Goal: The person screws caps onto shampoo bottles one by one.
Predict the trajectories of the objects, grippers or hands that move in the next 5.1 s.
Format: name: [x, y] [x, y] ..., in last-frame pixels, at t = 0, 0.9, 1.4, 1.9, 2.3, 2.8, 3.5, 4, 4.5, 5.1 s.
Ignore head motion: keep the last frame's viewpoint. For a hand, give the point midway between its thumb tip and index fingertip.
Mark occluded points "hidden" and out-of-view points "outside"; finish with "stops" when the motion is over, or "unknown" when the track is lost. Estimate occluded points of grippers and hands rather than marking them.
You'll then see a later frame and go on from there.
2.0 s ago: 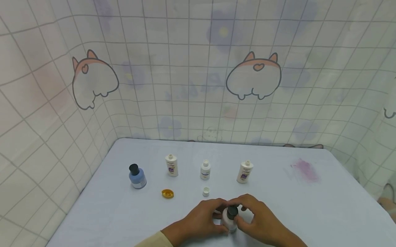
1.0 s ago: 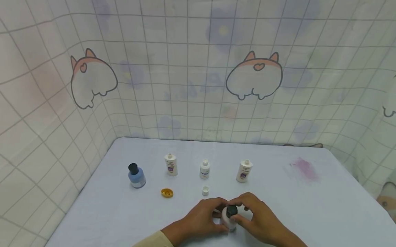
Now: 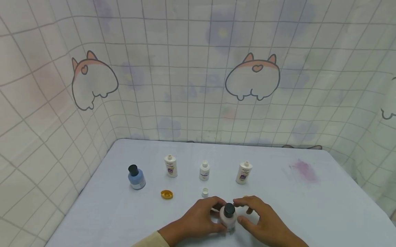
pale pink round bottle: [228, 219] [215, 212] [208, 209] [201, 205] [196, 202] [192, 199] [184, 196] [177, 195] [171, 193] [163, 192]
black screw cap: [230, 209] [216, 202] [208, 199] [201, 195] [196, 193] [190, 190] [183, 187] [176, 185] [170, 184] [161, 182]
left hand: [227, 213] [215, 207] [208, 204] [202, 200] [197, 197] [192, 196] [185, 194] [178, 192] [173, 190] [165, 189]

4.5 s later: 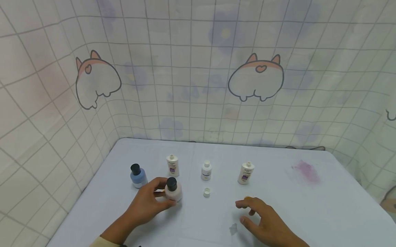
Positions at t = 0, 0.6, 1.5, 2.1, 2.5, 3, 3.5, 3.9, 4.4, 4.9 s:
pale pink round bottle: [173, 193] [165, 191] [156, 190] [150, 190] [146, 191] [143, 192] [141, 192] [141, 193] stops
black screw cap: [172, 183] [163, 182] [153, 181] [147, 181] [143, 182] [139, 183] [137, 183] stops
left hand: [175, 190] [167, 189] [158, 187] [152, 187] [148, 188] [144, 188] [143, 189] [142, 190] [142, 189] [140, 184]

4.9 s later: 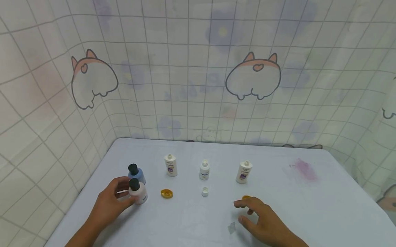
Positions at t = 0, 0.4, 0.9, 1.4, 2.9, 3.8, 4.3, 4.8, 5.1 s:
left hand: [138, 185] [137, 178] [151, 168] [160, 162] [170, 156] stops
right hand: [234, 207] [231, 207] [220, 204] [205, 201] [178, 189] [171, 187] stops

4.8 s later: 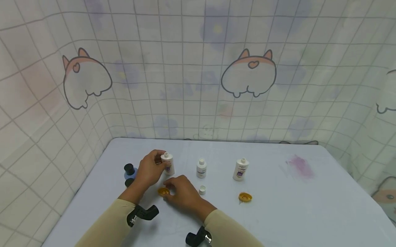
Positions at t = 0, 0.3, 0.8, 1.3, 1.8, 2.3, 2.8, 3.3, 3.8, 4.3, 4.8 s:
white oval shampoo bottle: [168, 164] [168, 164] [168, 164] [168, 165] [169, 168] [171, 174] [173, 181] [180, 190] [190, 198] [196, 201] [201, 206]
gold oval cap: [163, 192] [165, 191] [168, 192] [171, 192] [181, 194] [190, 194] [198, 196] [206, 197] [213, 198] [217, 198] [220, 200]
left hand: [167, 157] [168, 157] [167, 157] [168, 159] [171, 163] [172, 170] [174, 176] [181, 185] [191, 192] [197, 195] [202, 199]
right hand: [165, 188] [166, 188] [167, 188] [172, 190] [180, 192] [189, 193] [196, 194] [204, 194] [210, 197] [214, 197] [217, 197]

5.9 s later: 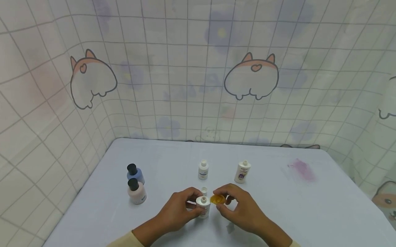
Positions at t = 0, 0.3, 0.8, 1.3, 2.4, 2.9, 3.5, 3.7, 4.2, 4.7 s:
gold oval cap: [218, 199] [218, 198] [218, 197] [211, 195] [205, 195] [204, 197] stops
right hand: [214, 197] [213, 196] [212, 195] [210, 192] [202, 194] [200, 196] [200, 197] stops

